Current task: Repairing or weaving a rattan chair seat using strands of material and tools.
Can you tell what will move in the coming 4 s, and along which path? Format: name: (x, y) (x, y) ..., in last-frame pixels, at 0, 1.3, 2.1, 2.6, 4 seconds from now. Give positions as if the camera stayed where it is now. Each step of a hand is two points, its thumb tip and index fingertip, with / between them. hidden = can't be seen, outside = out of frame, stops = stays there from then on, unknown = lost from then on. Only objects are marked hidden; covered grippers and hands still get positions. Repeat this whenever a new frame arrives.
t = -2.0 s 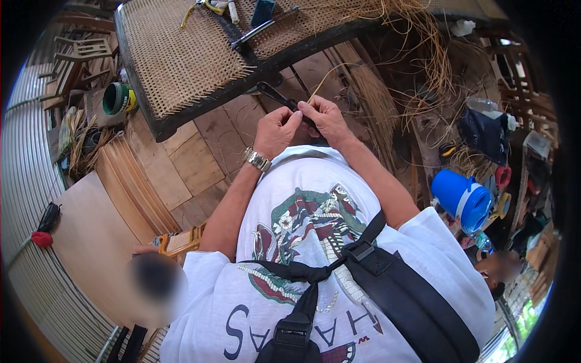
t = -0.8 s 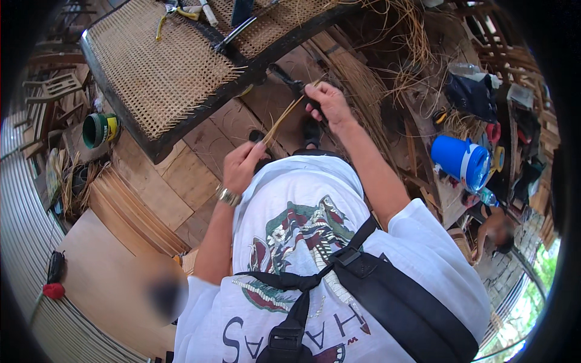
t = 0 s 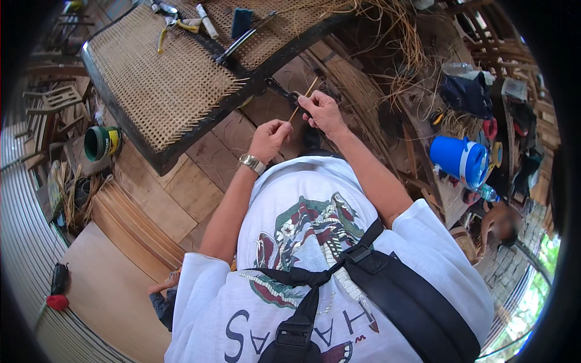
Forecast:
black-handled cutting tool: (286, 94) (296, 97) (331, 79) (283, 11) (276, 8)
single rattan strand: (304, 98) (322, 96) (196, 134) (202, 155) (211, 147)
left hand: (289, 125)/(288, 125) (310, 118)/(309, 124) (198, 150)/(201, 151) (226, 177)/(227, 176) (136, 225)/(135, 226)
right hand: (301, 98)/(308, 108) (312, 106)/(317, 113) (348, 82)/(348, 90) (297, 5)/(301, 6) (319, 72)/(322, 73)

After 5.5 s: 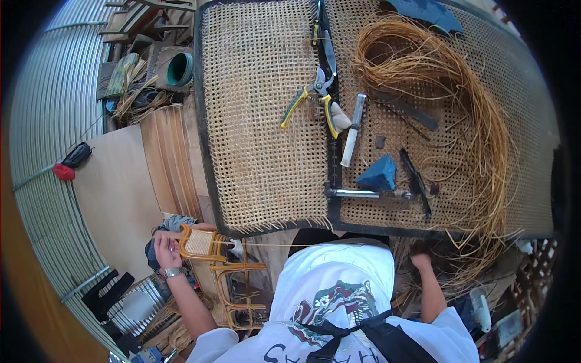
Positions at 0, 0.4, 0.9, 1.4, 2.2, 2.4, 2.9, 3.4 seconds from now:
single rattan strand: (290, 245) (333, 202) (327, 187) (347, 213) hidden hidden hidden hidden
left hand: (162, 235)/(159, 233) (205, 106)/(203, 105) (237, 97)/(230, 96) (226, 90)/(223, 87) (357, 182)/(362, 170) (392, 197)/(391, 190) (425, 152)/(427, 135) (330, 77)/(322, 70)
right hand: (411, 248)/(414, 247) (416, 268)/(419, 266) (408, 279)/(412, 284) (408, 275)/(416, 269) (300, 308)/(297, 310) (301, 311)/(298, 312) (304, 313)/(303, 313) (319, 308)/(318, 309)

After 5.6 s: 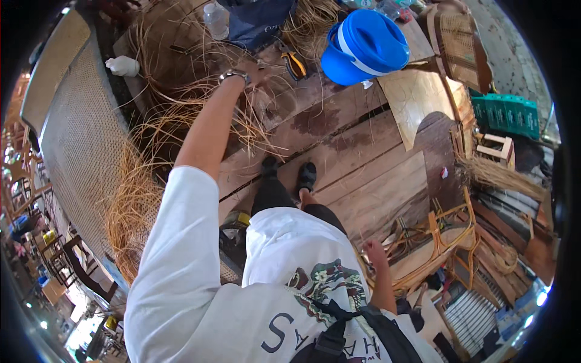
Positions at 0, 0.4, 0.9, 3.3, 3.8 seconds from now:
single rattan strand: hidden hidden hidden (283, 115) (234, 114)
small flat steel blade: hidden (234, 61) hidden hidden (130, 69)
left hand: (275, 66)/(264, 67) (255, 70)/(239, 79) (246, 80)/(241, 75) (187, 144)/(199, 134) (129, 35)/(138, 30)
right hand: (362, 245)/(364, 245) (340, 254)/(341, 255) (343, 248)/(344, 250) (295, 135)/(294, 138) (322, 192)/(323, 193)

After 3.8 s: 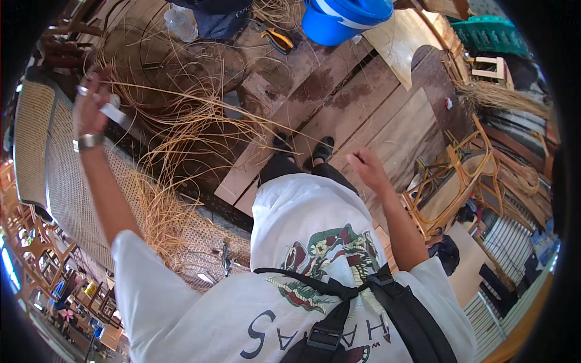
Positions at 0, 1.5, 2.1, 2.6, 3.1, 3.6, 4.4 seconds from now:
single rattan strand: (236, 109) (257, 89) (262, 104) (271, 101) (268, 101) (293, 118) (273, 100)
small flat steel blade: (107, 108) (227, 81) (236, 122) (254, 95) (253, 96) (256, 97) (257, 94)
left hand: (91, 77)/(98, 68) (243, 77)/(240, 81) (235, 95)/(240, 102) (253, 95)/(252, 96) stops
right hand: (345, 156)/(346, 156) (276, 106)/(277, 100) (277, 108)/(279, 105) (273, 103)/(278, 106) (272, 101)/(281, 107) (320, 138)/(325, 141) (282, 105)/(290, 102)

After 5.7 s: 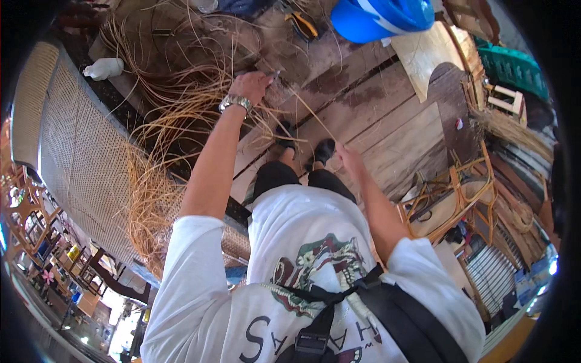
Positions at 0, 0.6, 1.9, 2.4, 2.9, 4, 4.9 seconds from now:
single rattan strand: (307, 106) (288, 83) (328, 148) (315, 109) (276, 95) (238, 65) (245, 145)
small flat steel blade: (273, 76) (273, 77) (278, 156) (304, 124) (171, 50) (254, 119) hidden
left hand: (269, 78)/(263, 83) (273, 78)/(267, 83) (294, 164)/(295, 164) (323, 133)/(321, 130) (183, 31)/(181, 18) (262, 113)/(267, 114) (278, 195)/(280, 191)
right hand: (333, 141)/(333, 152) (295, 89)/(303, 97) (366, 131)/(366, 130) (323, 148)/(320, 151) (354, 175)/(355, 174) (291, 54)/(295, 53) (243, 239)/(236, 241)

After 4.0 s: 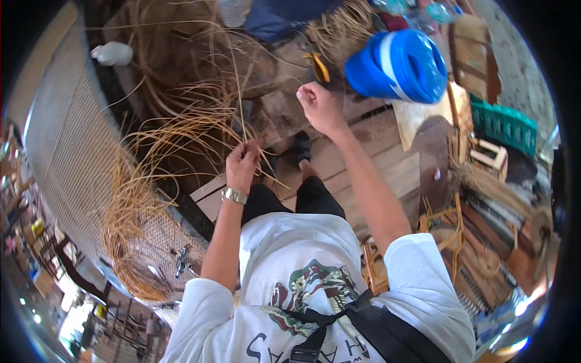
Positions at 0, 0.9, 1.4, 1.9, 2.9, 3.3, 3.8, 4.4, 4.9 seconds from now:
single rattan strand: (240, 95) (232, 178) (239, 184) hidden hidden hidden hidden hidden hidden
hammer with a chrome shaft: (192, 270) (192, 270) (192, 270) (204, 256) (306, 109) (309, 110) (326, 144) (309, 148) (309, 141)
small flat steel blade: (244, 152) hidden hidden hidden (257, 141) (260, 141) hidden hidden hidden
left hand: (253, 149)/(258, 150) (255, 229)/(257, 225) (254, 246)/(257, 245) (257, 227)/(261, 226) (279, 135)/(273, 137) (280, 134)/(273, 136) (281, 124)/(265, 121) stops
right hand: (294, 96)/(297, 96) (216, 266)/(209, 266) (207, 279)/(207, 276) (226, 251)/(223, 239) (328, 117)/(331, 113) (332, 118)/(332, 111) (345, 141)/(344, 135) (328, 146)/(329, 139) (328, 142)/(331, 136)

